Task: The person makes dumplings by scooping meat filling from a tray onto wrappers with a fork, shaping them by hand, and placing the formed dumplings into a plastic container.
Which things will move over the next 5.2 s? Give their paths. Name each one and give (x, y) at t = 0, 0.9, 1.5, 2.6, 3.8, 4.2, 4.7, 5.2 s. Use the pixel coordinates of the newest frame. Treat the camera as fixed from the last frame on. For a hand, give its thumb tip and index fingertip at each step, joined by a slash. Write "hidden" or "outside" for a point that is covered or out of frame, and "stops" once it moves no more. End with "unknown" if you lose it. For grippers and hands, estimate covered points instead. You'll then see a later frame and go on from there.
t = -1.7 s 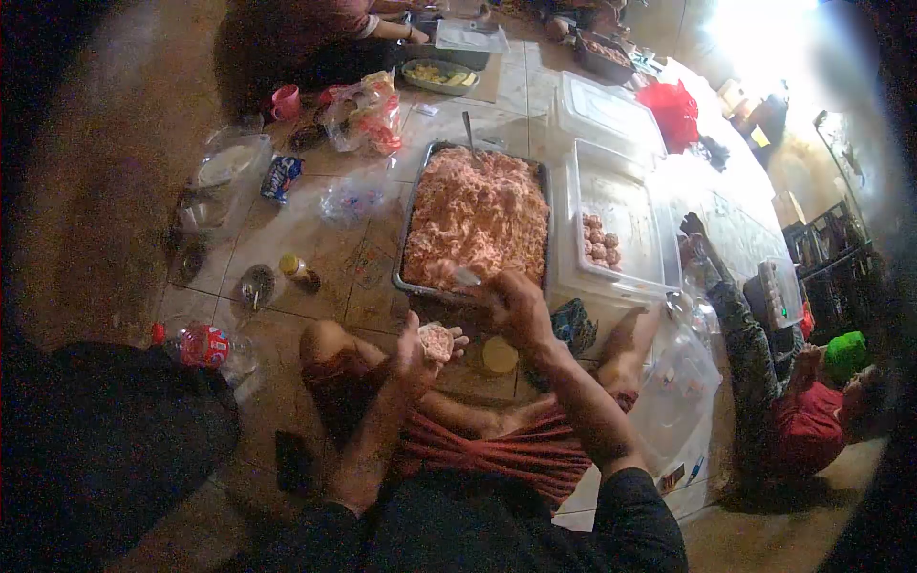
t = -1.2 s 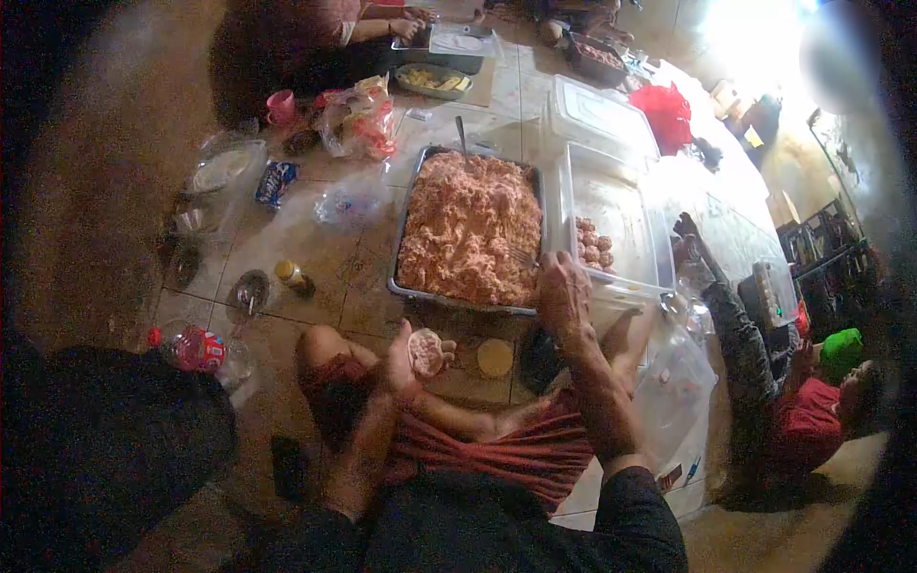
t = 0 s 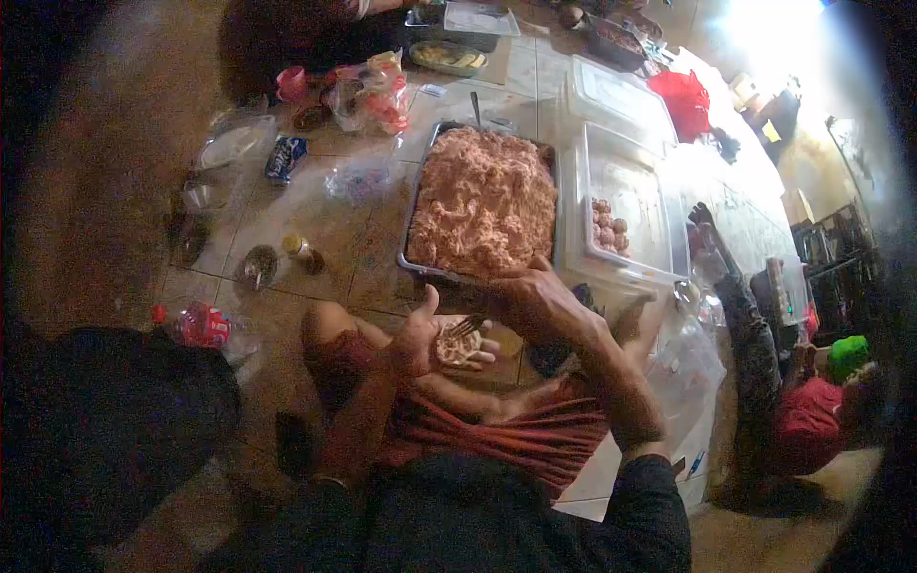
metal fork: (476, 319) (481, 304) (462, 316) (487, 310) (512, 306) (475, 318) (478, 341) (474, 320)
meat dumpling in round wrapper: (457, 342) (427, 302) (437, 308) (447, 315) (460, 296) (449, 304) (436, 289) (448, 298)
left hand: (430, 286)/(488, 334) (376, 274)/(437, 266) (386, 280)/(442, 272) (409, 277)/(461, 287) (490, 317)/(473, 302) (479, 322)/(460, 306) (476, 306)/(447, 283) (478, 313)/(460, 297)
right hand: (501, 299)/(487, 283) (498, 310)/(507, 309) (476, 329)/(474, 319) (500, 323)/(501, 318) (509, 333)/(507, 318) (479, 348)/(470, 337) (487, 352)/(480, 343) (484, 345)/(478, 330)

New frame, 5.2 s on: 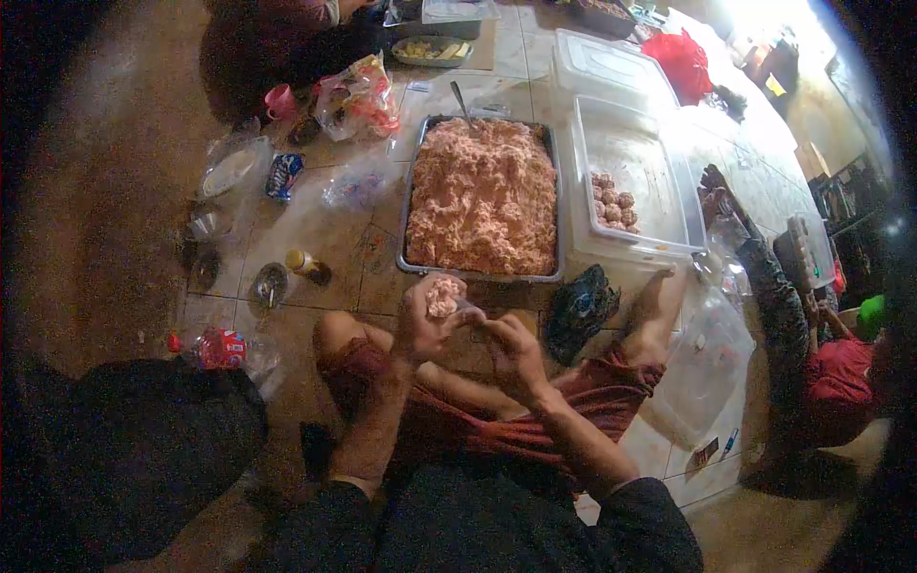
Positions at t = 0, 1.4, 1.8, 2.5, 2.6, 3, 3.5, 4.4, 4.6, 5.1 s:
metal fork: (476, 317) (496, 335) (501, 330) (535, 270) (540, 267) (498, 330) (485, 319) (501, 320) (500, 307) (523, 253)
meat dumpling in round wrapper: (443, 298) (452, 319) (455, 326) (432, 317) (438, 327) (440, 311) (451, 307) (430, 319) (430, 316) (480, 290)
left hand: (475, 311)/(455, 296) (475, 322)/(455, 317) (481, 340)/(474, 322) (459, 325)/(442, 324) (463, 338)/(449, 327) (470, 316)/(456, 307) (473, 315)/(462, 300) (467, 333)/(459, 320) (461, 334)/(452, 313) (427, 283)/(485, 281)
right hand: (489, 341)/(481, 327) (519, 345)/(516, 337) (520, 343)/(521, 335) (543, 281)/(546, 276) (547, 280)/(549, 276) (511, 337)/(514, 330) (501, 333)/(504, 325) (512, 336)/(516, 333) (517, 324)/(521, 313) (529, 272)/(530, 247)

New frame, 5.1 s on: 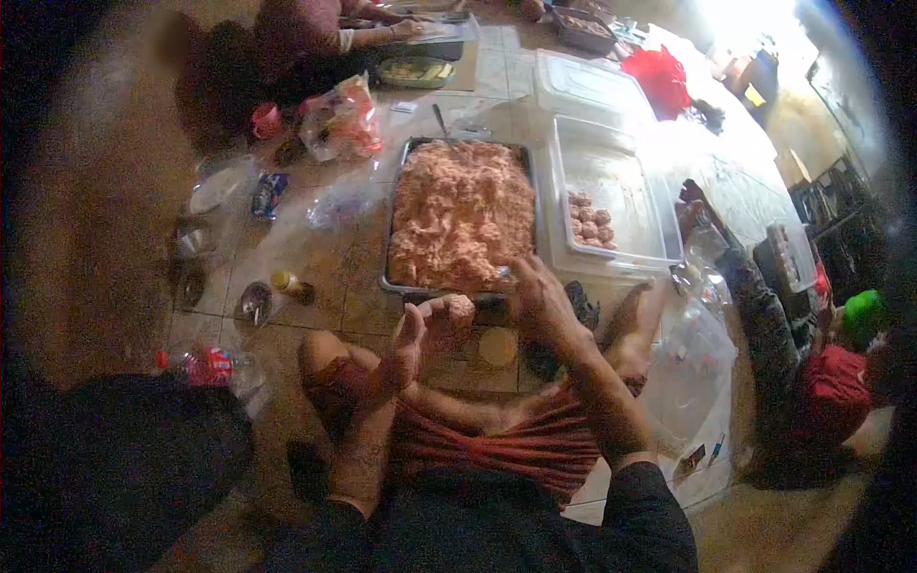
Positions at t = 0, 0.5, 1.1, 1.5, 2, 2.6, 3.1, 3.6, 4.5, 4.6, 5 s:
metal fork: (502, 272) (532, 287) (532, 287) (519, 275) (521, 179) (520, 172) (527, 219) (487, 291) (467, 336) (461, 334) (438, 269)
meat dumpling in round wrapper: (458, 308) (617, 193) (598, 204) stops
meat dumpling in round wrapper: hidden hidden hidden hidden hidden (483, 344) (468, 319) (464, 279) (422, 340) (424, 346) (412, 353)
left hand: (408, 302)/(464, 300) (429, 318)/(443, 296) (441, 328)/(441, 320) (501, 360)/(501, 352) (504, 358)/(498, 349) (490, 342)/(490, 336) (440, 311)/(474, 299) (381, 266)/(459, 248) (383, 302)/(446, 309) (384, 306)/(448, 316) (381, 317)/(417, 326)
right hand: (507, 290)/(507, 266) (604, 196)/(605, 187) (596, 184)/(604, 202) (523, 276)/(532, 268) (533, 178)/(533, 173) (529, 187)/(521, 184) (540, 224)/(537, 216) (503, 307)/(499, 297) (484, 360)/(473, 337) (488, 358)/(475, 335) (456, 280)/(455, 265)

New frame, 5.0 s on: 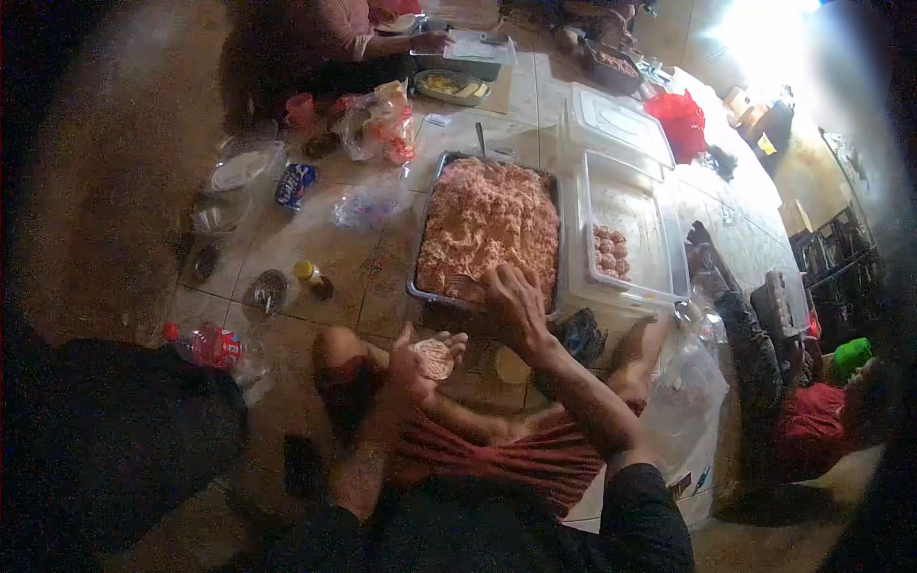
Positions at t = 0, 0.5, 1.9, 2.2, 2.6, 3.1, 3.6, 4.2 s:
metal fork: (474, 281) (485, 295) (467, 331) (470, 322) (468, 327) (473, 334) (483, 324) (483, 284)
meat dumpling in round wrapper: (433, 360) (440, 351) (439, 344) (440, 340) (424, 326) (433, 341) (444, 350) (449, 372)
left hand: (405, 321)/(442, 334) (408, 312)/(460, 326) (404, 303)/(465, 319) (400, 301)/(462, 314) (381, 303)/(435, 291) (391, 307)/(445, 306) (408, 305)/(467, 303) (414, 338)/(460, 347)
right hand: (489, 293)/(490, 279) (507, 312)/(501, 283) (485, 318)/(491, 311) (494, 324)/(495, 315) (484, 354)/(486, 341) (495, 356)/(493, 342) (503, 340)/(505, 332) (483, 305)/(474, 281)

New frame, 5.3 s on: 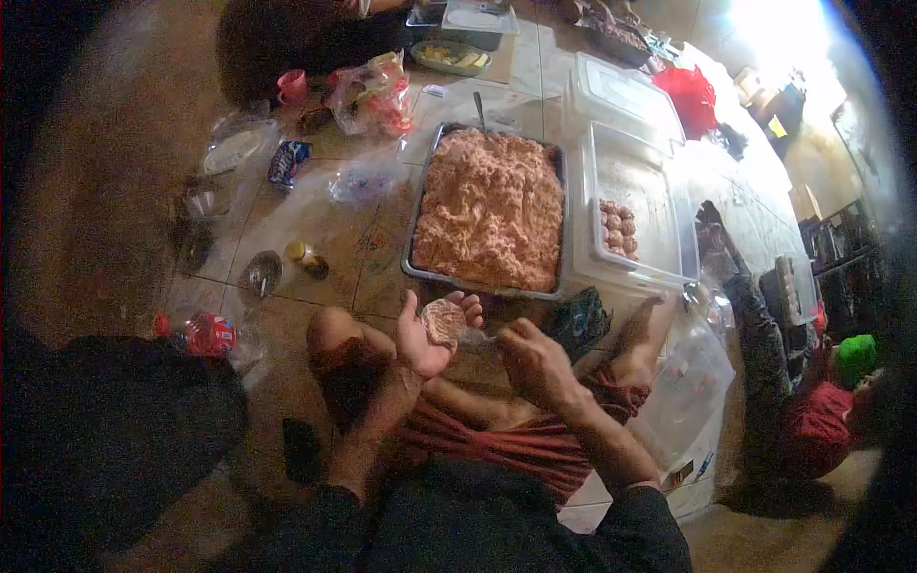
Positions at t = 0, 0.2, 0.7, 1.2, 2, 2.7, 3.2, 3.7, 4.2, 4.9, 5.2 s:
metal fork: (484, 338) (489, 327) (503, 324) (504, 305) (486, 328) (476, 346) (483, 363) (500, 356) (504, 354) (510, 329) (490, 346)
meat dumpling in round wrapper: (443, 322) (451, 328) (461, 335) (465, 324) (461, 326) (453, 319) (449, 315) (447, 321) (434, 321) (438, 312) (444, 315)
left hand: (404, 289)/(461, 291) (412, 289)/(475, 302) (422, 290)/(487, 314) (459, 318)/(472, 294) (492, 344)/(473, 326) (471, 323)/(461, 298) (479, 329)/(463, 311) (473, 329)/(463, 303) (474, 348)/(460, 313) (464, 333)/(453, 288) (463, 317)/(459, 312)
right hand: (506, 354)/(497, 341) (515, 344)/(504, 331) (526, 334)/(522, 326) (484, 329)/(476, 321) (504, 340)/(503, 332) (487, 362)/(479, 353) (489, 371)/(482, 363) (503, 368)/(492, 363) (504, 372)/(497, 364) (510, 351)/(513, 340) (511, 360)/(510, 350)

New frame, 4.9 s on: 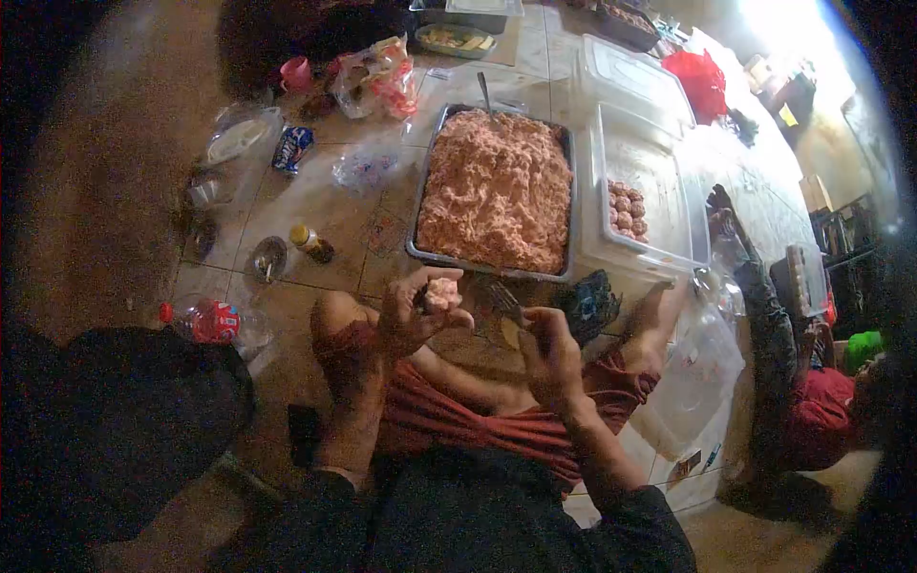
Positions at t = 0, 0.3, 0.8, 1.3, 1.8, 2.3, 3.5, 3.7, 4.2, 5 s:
metal fork: (516, 311) (495, 328) (522, 246) (503, 316) (520, 248) (481, 316) (482, 247) (493, 248) (472, 258) (481, 303)
meat dumpling in round wrapper: (441, 294) (448, 296) (469, 316) (468, 301) (441, 292) (439, 294) (411, 307) (418, 313) (412, 305) (417, 311)
left hand: (468, 314)/(457, 269) (467, 299)/(463, 294) (499, 340)/(486, 315) (492, 298)/(476, 296) (470, 290)/(453, 281) (469, 313)/(453, 295) (444, 317)/(423, 309) (442, 327)/(427, 307) (441, 319)/(426, 303) (450, 321)/(435, 306)
right hand: (516, 334)/(518, 322) (516, 343)/(515, 332) (536, 267)/(537, 248) (527, 329)/(528, 322) (530, 269)/(530, 252) (501, 336)/(506, 320) (493, 265)/(487, 246) (510, 256)/(502, 239) (496, 264)/(496, 253) (501, 323)/(499, 313)

